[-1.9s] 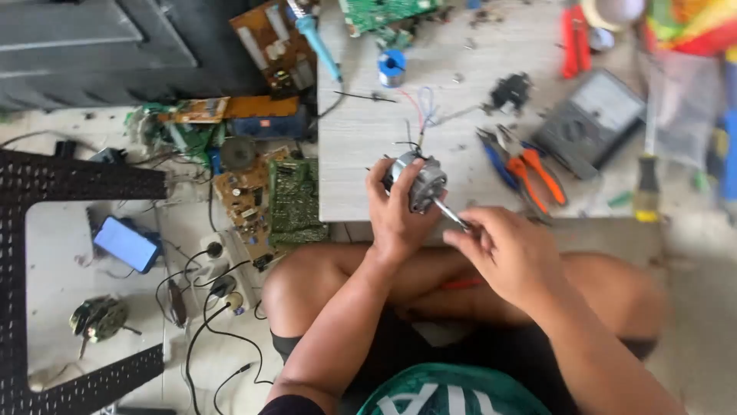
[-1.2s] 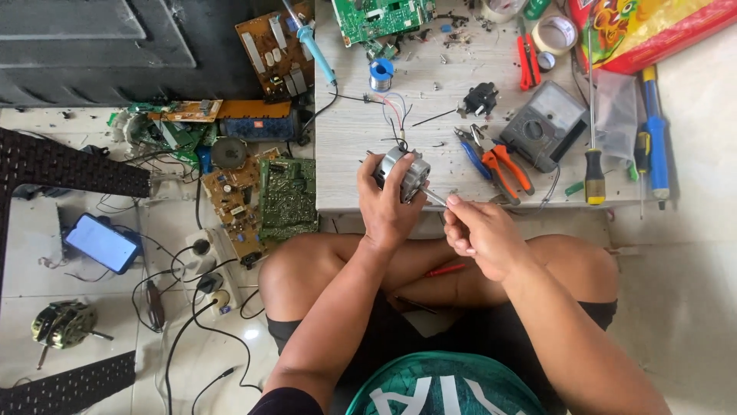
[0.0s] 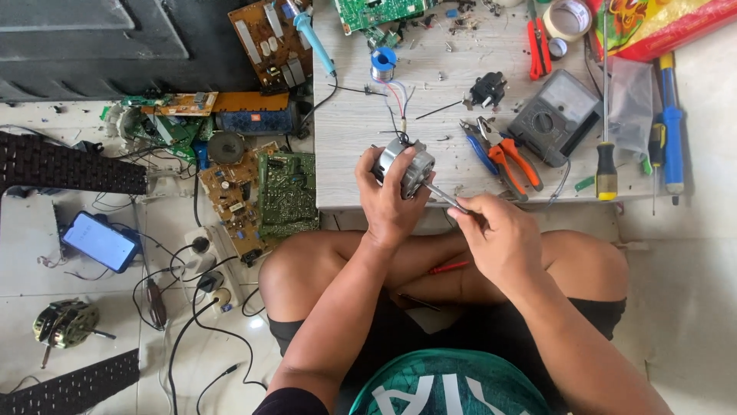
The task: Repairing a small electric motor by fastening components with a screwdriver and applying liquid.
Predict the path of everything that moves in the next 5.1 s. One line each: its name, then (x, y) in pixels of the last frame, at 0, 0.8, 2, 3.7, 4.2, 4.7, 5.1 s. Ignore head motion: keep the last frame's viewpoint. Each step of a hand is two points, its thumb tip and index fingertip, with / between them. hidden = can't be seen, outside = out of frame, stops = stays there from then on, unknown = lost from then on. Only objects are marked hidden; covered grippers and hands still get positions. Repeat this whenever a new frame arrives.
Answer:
small silver electric motor: (405, 167) (409, 168) (410, 171) hidden (393, 168) (382, 161) (370, 160)
right hand: (454, 210)/(459, 206) (449, 214)/(458, 211) (438, 223)/(466, 205) unknown

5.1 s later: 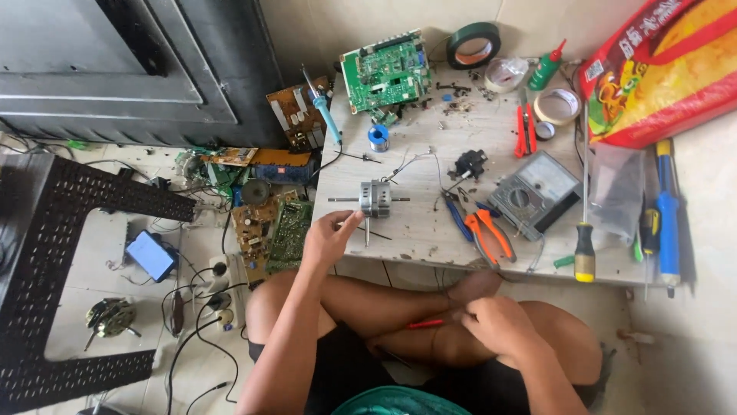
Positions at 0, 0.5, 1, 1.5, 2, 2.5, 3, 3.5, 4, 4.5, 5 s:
small silver electric motor: (375, 198) (375, 198) (375, 198) (375, 198) (375, 198) (375, 198) (375, 198) (375, 198) (373, 228) stops
small silver screw: hidden hidden (397, 127) (378, 171) (355, 229) (364, 208) (374, 187) (380, 211) hidden hidden hidden
left hand: (359, 213)/(350, 214) (282, 185)/(298, 199) (280, 181)/(295, 193) (284, 187)/(289, 190) (359, 235)/(363, 227) (352, 229)/(354, 225) (346, 207)/(346, 203) (352, 205)/(356, 202) (363, 208)/(367, 207) (368, 205)/(367, 203) (368, 202)/(367, 198)
right hand: (462, 317)/(482, 330) (411, 132)/(409, 129) (399, 130)/(404, 123) (408, 121)/(406, 119) (353, 228)/(349, 224) (372, 211)/(373, 209) (382, 193)/(378, 189) (384, 216)/(382, 211) (385, 220)/(385, 216) (392, 225)/(388, 215) (376, 230)/(383, 213)

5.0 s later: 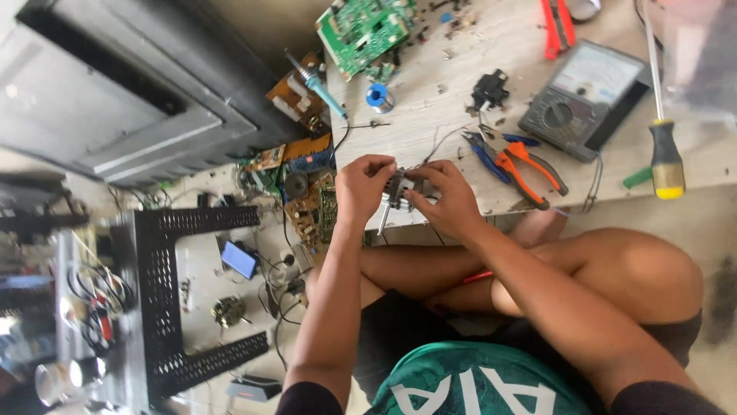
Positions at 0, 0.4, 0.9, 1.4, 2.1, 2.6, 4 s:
small silver electric motor: (402, 190) (399, 194) (400, 192) (400, 192) (395, 194) (398, 191) (387, 186)
long screwdriver with black and yellow handle: (662, 131) (662, 131) (662, 131) (662, 131) (662, 131) (662, 131) (553, 257)
left hand: (389, 166)/(389, 161) (384, 172)/(387, 166) (378, 166)/(379, 154) (382, 169)/(382, 156) (396, 190)/(384, 161) (392, 187)/(385, 160) (387, 184)/(378, 156)
right hand: (404, 193)/(408, 172) (400, 195)/(407, 175) (398, 195)/(404, 176) (399, 197)/(404, 178) (407, 183)/(407, 174) (545, 149)/(552, 129) (561, 271)/(567, 256)

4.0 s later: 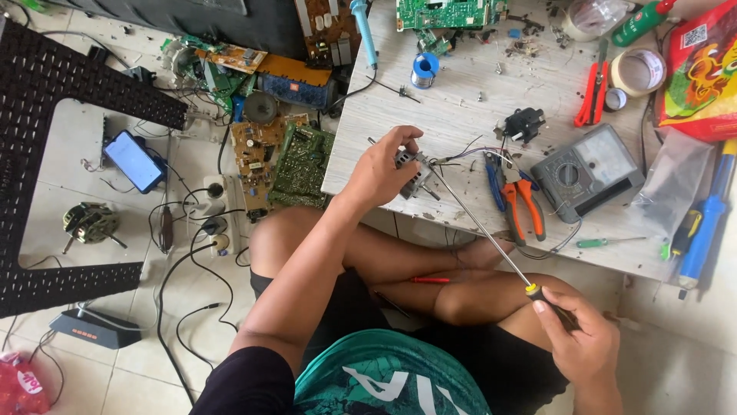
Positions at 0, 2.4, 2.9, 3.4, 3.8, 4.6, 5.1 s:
small silver electric motor: (409, 171) (431, 136) (424, 147) (427, 169) (425, 179) (427, 173) (429, 173)
long screwdriver with black and yellow handle: (538, 296) hidden hidden hidden (550, 312) (534, 311) (560, 302)
left hand: (414, 168)/(418, 135) (428, 153)/(440, 136) (423, 168)/(440, 144) (436, 177)/(447, 152) (437, 208)/(446, 158) (457, 199)/(453, 191) (442, 188)/(461, 180)

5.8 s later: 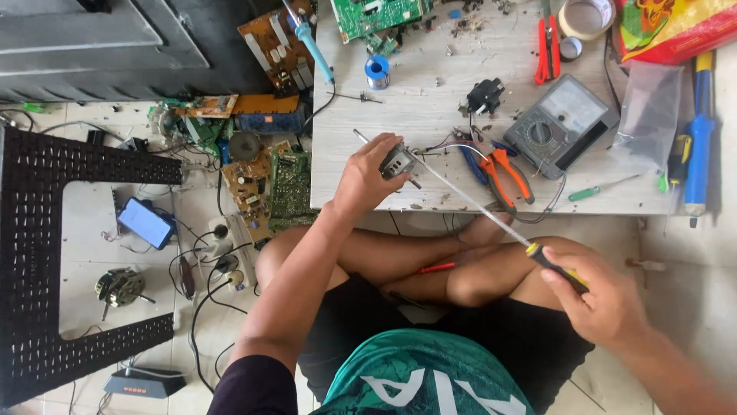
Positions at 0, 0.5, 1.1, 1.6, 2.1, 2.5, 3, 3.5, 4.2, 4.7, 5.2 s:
small silver electric motor: (394, 161) (397, 161) (398, 160) (393, 158) (393, 158) (396, 158) (393, 159) (391, 158) (390, 156) (385, 157) (380, 155)
long screwdriver with black and yellow handle: (539, 255) (531, 258) (511, 226) (640, 173) (626, 133) (620, 138) (616, 141) stops
left hand: (406, 177)/(400, 138) (408, 175)/(405, 140) (411, 176)/(407, 136) (359, 133)/(359, 122) (343, 158)/(347, 158) (352, 175)/(345, 147) (351, 174)/(347, 156) (349, 152)/(343, 159) (366, 180)/(380, 155) (381, 200)/(387, 153) (376, 174)/(372, 139)
right hand: (548, 278)/(550, 258) (535, 266)/(530, 253) (523, 242)/(510, 236) (626, 171)/(644, 147) (611, 140)/(623, 115) (600, 142)/(617, 119) (589, 146)/(604, 125) (461, 71)/(459, 62) (453, 39)/(457, 36) (407, 65)/(395, 56) (430, 40)/(426, 35)

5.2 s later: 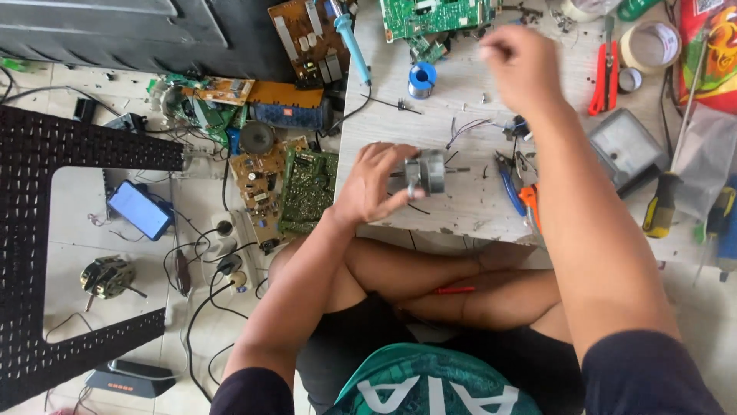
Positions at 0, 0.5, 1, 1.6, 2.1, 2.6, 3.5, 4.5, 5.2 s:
small silver electric motor: (424, 172) (425, 154) (437, 177) (441, 171) (445, 171) (445, 171) (440, 174) (436, 173) (433, 179)
small silver screw: hidden hidden hidden hidden (454, 212) (460, 145) (451, 154) hidden hidden
left hand: (422, 194)/(416, 153) (427, 124)/(413, 141) (419, 160)/(409, 167) (416, 197)/(416, 181) (455, 220)/(452, 210) (421, 166)/(418, 160) (423, 153)/(422, 149) (417, 155)/(418, 151) (417, 153)/(416, 152)
right hand: (488, 52)/(484, 45) (477, 228)/(487, 227) (482, 245)/(485, 241) (465, 222)/(462, 220) (463, 210)/(459, 211) (466, 148)/(467, 141) (455, 160)/(457, 155) (437, 198)/(446, 150) (431, 200)/(440, 159)

